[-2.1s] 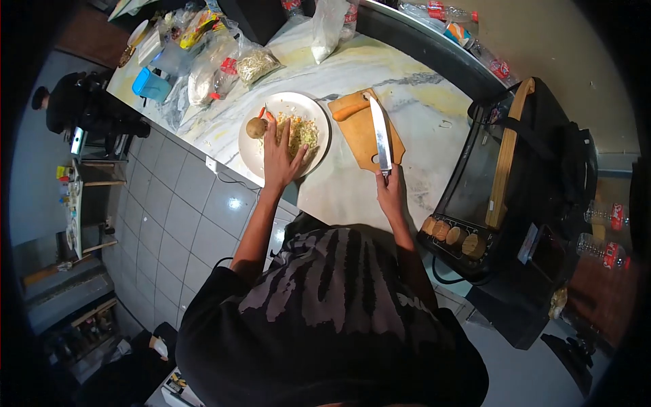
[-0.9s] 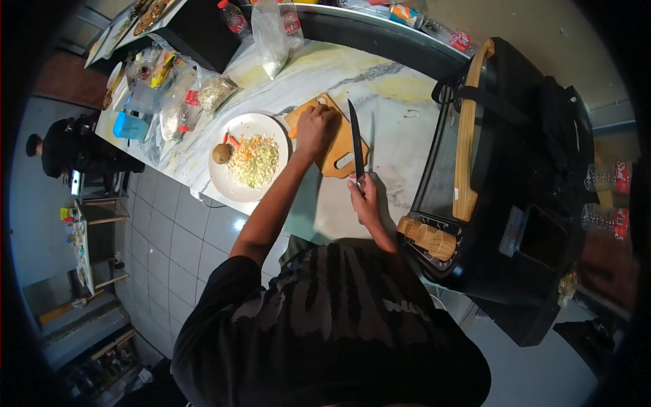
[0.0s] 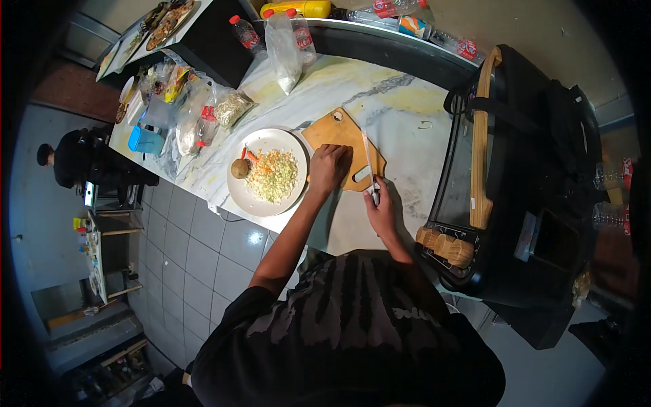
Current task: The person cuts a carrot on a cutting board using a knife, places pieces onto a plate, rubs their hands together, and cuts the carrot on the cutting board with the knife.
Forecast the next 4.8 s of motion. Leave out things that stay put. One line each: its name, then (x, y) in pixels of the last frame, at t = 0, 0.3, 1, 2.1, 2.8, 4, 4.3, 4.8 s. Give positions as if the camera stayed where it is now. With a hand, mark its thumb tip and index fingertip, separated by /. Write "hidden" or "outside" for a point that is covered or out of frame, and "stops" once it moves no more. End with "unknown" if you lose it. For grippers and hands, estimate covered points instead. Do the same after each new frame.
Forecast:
kitchen knife: (369, 168) (364, 163) (366, 176) (369, 177) (368, 172) (369, 186) stops
carrot: hidden hidden (356, 165) (355, 167) (356, 176) (338, 183) stops
wooden cutting board: (345, 149) (345, 148) (356, 168) stops
left hand: (350, 155)/(348, 150) (348, 153)/(347, 143) (354, 169)/(356, 161) (353, 173)/(355, 164) (355, 195)/(360, 174) (554, 255)/(570, 225) (440, 391)/(444, 391) (443, 387)/(429, 393)
right hand: (362, 190)/(369, 176) (360, 178)/(366, 165) (370, 209)/(374, 182) (371, 207)/(376, 182) (363, 208)/(370, 186) (409, 322)/(415, 316) (433, 380)/(449, 365) (428, 366)/(421, 355)

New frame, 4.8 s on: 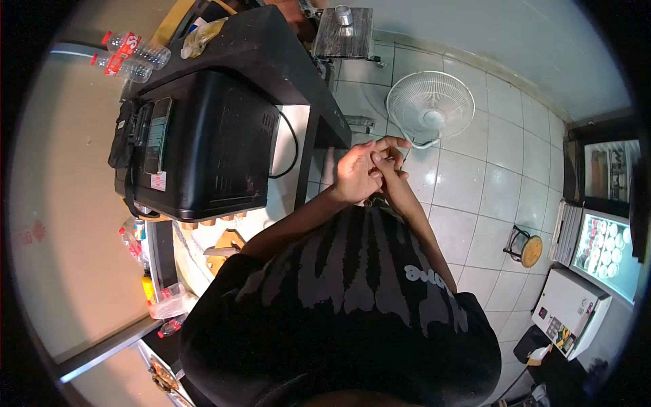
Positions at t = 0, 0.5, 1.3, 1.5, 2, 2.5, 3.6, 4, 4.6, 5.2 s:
left hand: (366, 139)/(407, 142) (366, 127)/(394, 132) (297, 182)/(329, 174) (261, 242)/(296, 225) (240, 324)/(249, 315) (223, 316)/(235, 311) (218, 313)/(212, 318) (242, 305)/(235, 313) (245, 313)/(238, 320) (199, 307)/(194, 298)
right hand: (377, 154)/(369, 165) (372, 145)/(365, 146) (322, 193)/(319, 193) (296, 229)/(302, 240) (258, 307)/(264, 307) (239, 299)/(241, 302) (139, 275)/(133, 266) (169, 108)/(153, 113) (169, 106)/(158, 105) (214, 337)/(188, 315)

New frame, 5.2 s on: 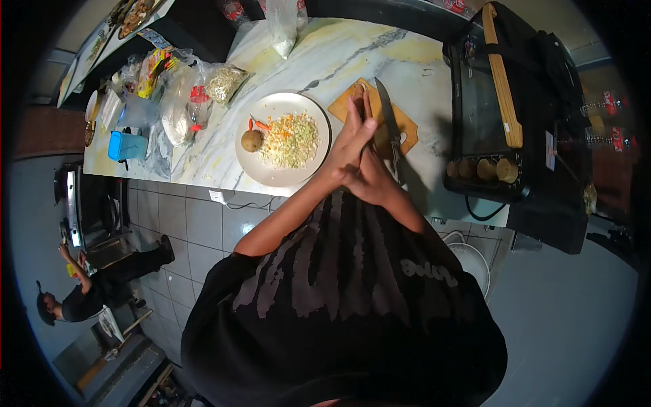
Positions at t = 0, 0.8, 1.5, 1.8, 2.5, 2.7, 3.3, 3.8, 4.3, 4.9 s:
left hand: (374, 123)/(359, 89) (333, 129)/(324, 96) (328, 143)/(310, 113) (289, 138)/(308, 123) (333, 142)/(337, 134) (328, 140)/(335, 134) (311, 142)/(323, 148) (314, 151)/(325, 148) (320, 149)/(320, 145) (321, 144)/(323, 151)
right hand: (333, 161)/(356, 95) (299, 173)/(288, 108) (306, 207)/(281, 129) (357, 103)/(330, 132) (325, 128)/(321, 160) (329, 122)/(335, 151) (352, 105)/(319, 127) (350, 99)/(316, 121) (329, 102)/(310, 126) (326, 117)/(307, 143)

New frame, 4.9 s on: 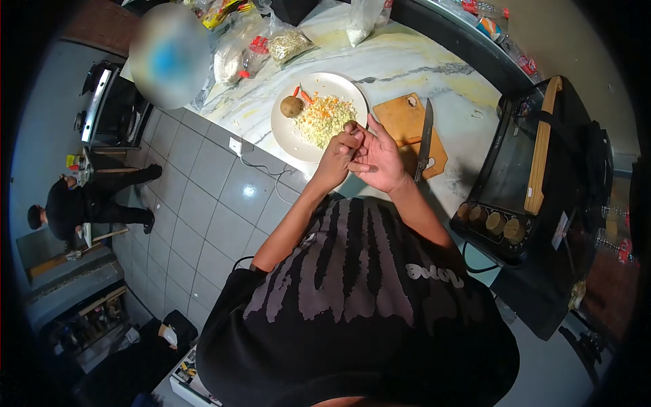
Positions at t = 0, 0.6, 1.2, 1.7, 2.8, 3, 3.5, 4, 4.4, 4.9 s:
kitchen knife: (425, 144) (425, 144) (427, 146) (428, 140) (417, 144) (421, 146) (419, 145) (418, 141) (433, 142) (421, 158)
carrot: (408, 141) (408, 141) (419, 145) (416, 133) (411, 130) (412, 132) (410, 132) (405, 126) (421, 129) (417, 137)
left hand: (356, 135)/(355, 142) (377, 147)/(404, 156) (419, 155)/(416, 143) (415, 137)/(416, 131) (413, 136)/(412, 131) (414, 137)/(413, 131) (412, 138)/(412, 130) (404, 129)/(404, 120) (419, 136)/(425, 127) (420, 142)/(419, 135)
right hand: (372, 112)/(345, 127) (381, 148)/(351, 163) (418, 168)/(427, 166) (422, 168)/(432, 154) (433, 180)/(431, 163) (434, 178)/(435, 160) (434, 174)/(430, 159) (427, 175)/(435, 154) (437, 181)/(440, 166) (421, 191)/(424, 174)

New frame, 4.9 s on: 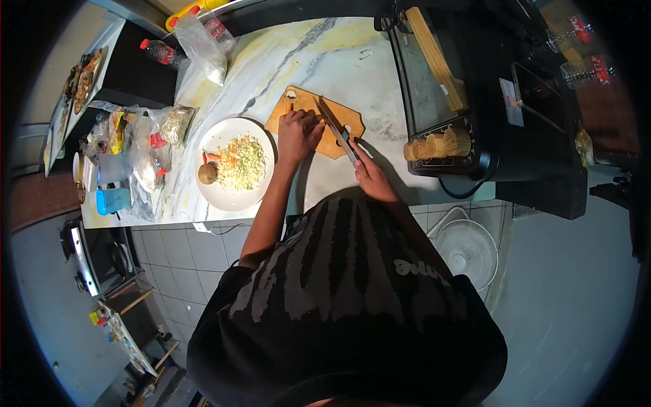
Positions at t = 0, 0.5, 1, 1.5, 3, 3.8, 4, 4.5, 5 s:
kitchen knife: (339, 133) (332, 128) (328, 126) (326, 127) (323, 117) (335, 114) (332, 125) (330, 133) (327, 128)
right hand: (356, 163)/(350, 146) (350, 158)/(343, 140) (348, 156)/(341, 140) (346, 160)/(339, 139) (347, 154)/(338, 132) (353, 152)/(348, 131) (351, 164)/(347, 144) (351, 167)/(346, 151) (352, 166)/(344, 144)

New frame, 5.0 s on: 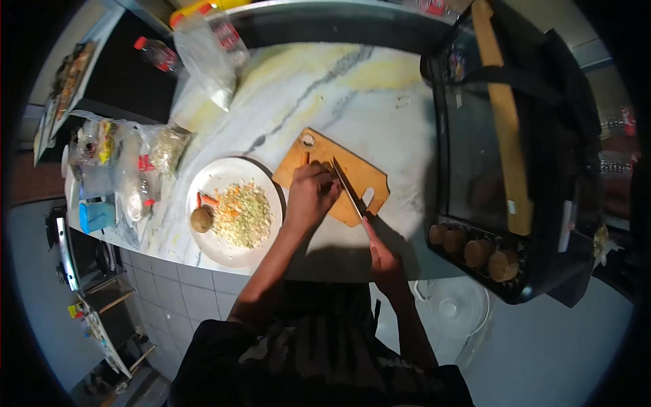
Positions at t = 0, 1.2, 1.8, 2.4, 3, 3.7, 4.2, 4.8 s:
kitchen knife: (350, 193) (345, 195) (347, 192) (347, 195) (371, 217) (351, 205) (350, 203) (349, 195)
left hand: (336, 186)/(337, 182) (330, 182)/(329, 179) (329, 182)/(332, 176) (329, 183)/(331, 180) (330, 182)/(332, 178) (332, 179)/(333, 177) (331, 179)/(329, 176) (336, 181)/(328, 167)
right hand: (372, 242)/(367, 216) (367, 237)/(359, 211) (368, 226)/(362, 203) (365, 233)/(360, 204) (390, 254)/(388, 228) (367, 249)/(366, 226) (364, 252)/(361, 226) (365, 241)/(364, 213)

